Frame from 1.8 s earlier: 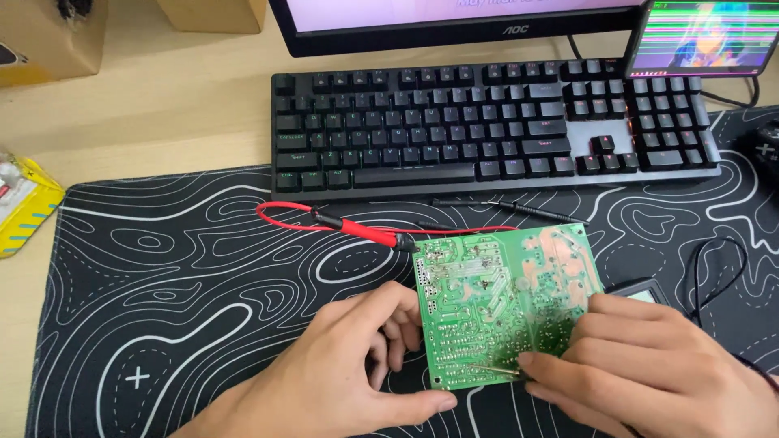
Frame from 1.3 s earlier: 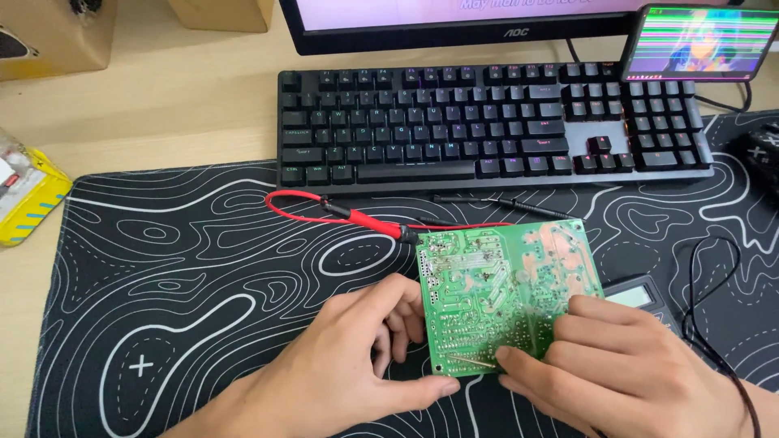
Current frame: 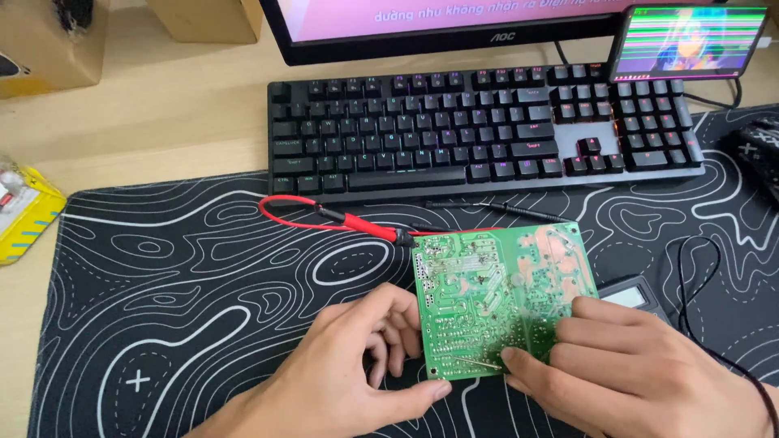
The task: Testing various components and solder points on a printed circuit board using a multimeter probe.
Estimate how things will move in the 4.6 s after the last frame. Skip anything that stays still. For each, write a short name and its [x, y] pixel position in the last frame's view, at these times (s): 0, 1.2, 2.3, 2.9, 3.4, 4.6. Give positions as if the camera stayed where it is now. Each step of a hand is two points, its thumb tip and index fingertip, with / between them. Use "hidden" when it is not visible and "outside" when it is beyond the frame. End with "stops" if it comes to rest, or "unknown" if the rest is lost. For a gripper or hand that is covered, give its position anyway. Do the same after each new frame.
black multimeter probe with cable: [498, 369] [588, 335] [571, 293] [607, 311] [604, 298] [684, 404]
left hand: [446, 399]/[423, 339] [580, 362]/[543, 349] [550, 276]/[552, 297] [568, 297]/[567, 318] [574, 288]/[568, 303] [651, 363]/[635, 418]
right hand: [520, 373]/[513, 356] [595, 351]/[572, 331] [599, 308]/[572, 286] [582, 351]/[584, 347] [729, 365]/[623, 364] [665, 390]/[608, 399]

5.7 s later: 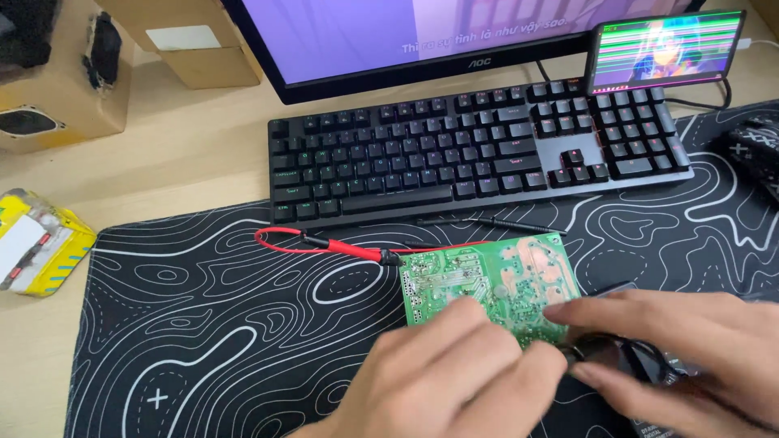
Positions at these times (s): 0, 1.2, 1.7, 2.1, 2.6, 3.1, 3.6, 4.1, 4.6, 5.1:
black multimeter probe with cable: [577, 353] [565, 344] [546, 287] [543, 282] [536, 282] [510, 285] [488, 289] [481, 304] stops
left hand: [519, 340]/[528, 369] [507, 333]/[518, 341] [404, 319]/[359, 361] [415, 325]/[401, 340] [417, 318]/[408, 332] [419, 320]/[411, 327] [422, 320]/[407, 333] [420, 320]/[403, 334] [472, 331]/[463, 300] [482, 343]/[472, 295]
right hand: [577, 377]/[546, 313] [583, 346]/[564, 338] [582, 296]/[547, 291] [583, 294]/[551, 289] [574, 289]/[547, 286] [545, 302]/[518, 285] [519, 292]/[494, 287] [508, 310]/[483, 302] [521, 301]/[488, 307] [521, 308]/[500, 302]

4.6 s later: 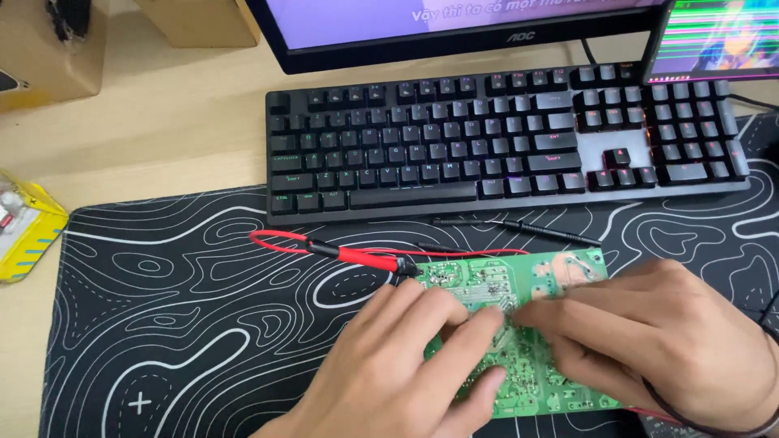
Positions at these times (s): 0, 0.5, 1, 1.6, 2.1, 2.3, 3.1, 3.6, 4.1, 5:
left hand: [498, 358]/[489, 322] [509, 373]/[499, 314] [495, 382]/[495, 313] outside/[491, 308] [533, 429]/[488, 306] outside/[485, 312] [518, 430]/[492, 309] [522, 419]/[484, 318] outside/[496, 317] unknown
right hand: [557, 328]/[515, 328] [549, 327]/[526, 319] [552, 330]/[533, 330] [551, 329]/[537, 332] [548, 330]/[540, 336] [558, 327]/[538, 336] [570, 326]/[548, 344] [552, 321]/[539, 329] [557, 321]/[534, 326] [595, 324]/[556, 348]

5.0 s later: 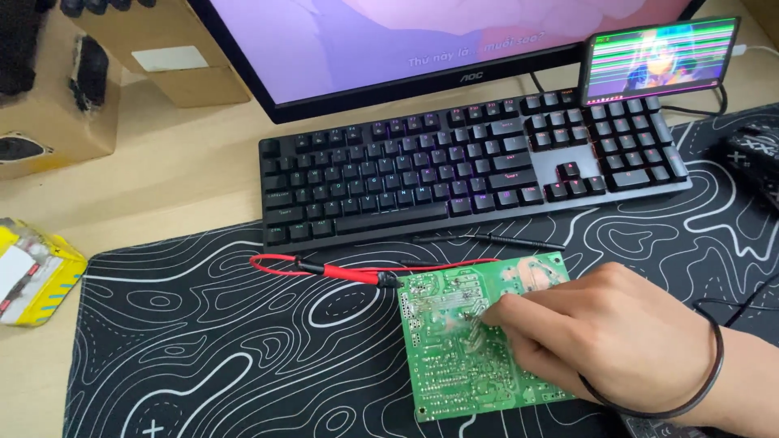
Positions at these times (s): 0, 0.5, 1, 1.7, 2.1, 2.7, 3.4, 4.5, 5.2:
right hand: [557, 318]/[523, 343] [541, 318]/[521, 338] [538, 320]/[505, 332] [525, 322]/[495, 328] [510, 336]/[488, 323] [512, 331]/[487, 321] [514, 332]/[488, 322] [518, 333]/[486, 333] [520, 329]/[487, 328]

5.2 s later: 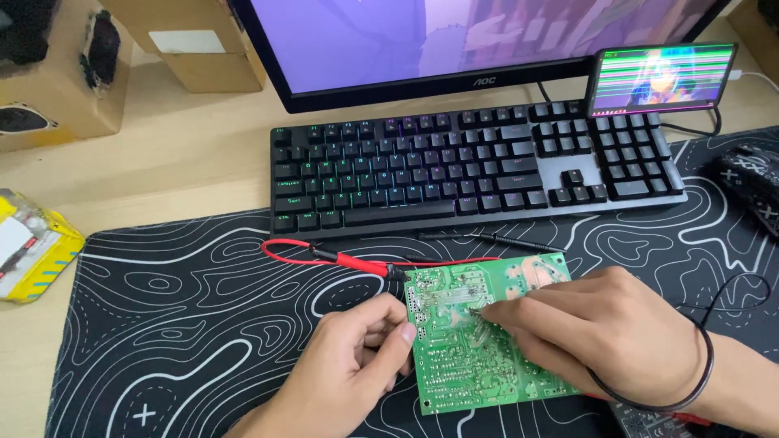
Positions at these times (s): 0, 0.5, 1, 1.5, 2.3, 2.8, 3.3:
left hand: [412, 329]/[404, 353] [412, 330]/[403, 355] [412, 330]/[402, 354] [413, 331]/[398, 356] [413, 330]/[398, 355] [418, 355]/[405, 385] [422, 366]/[406, 390]

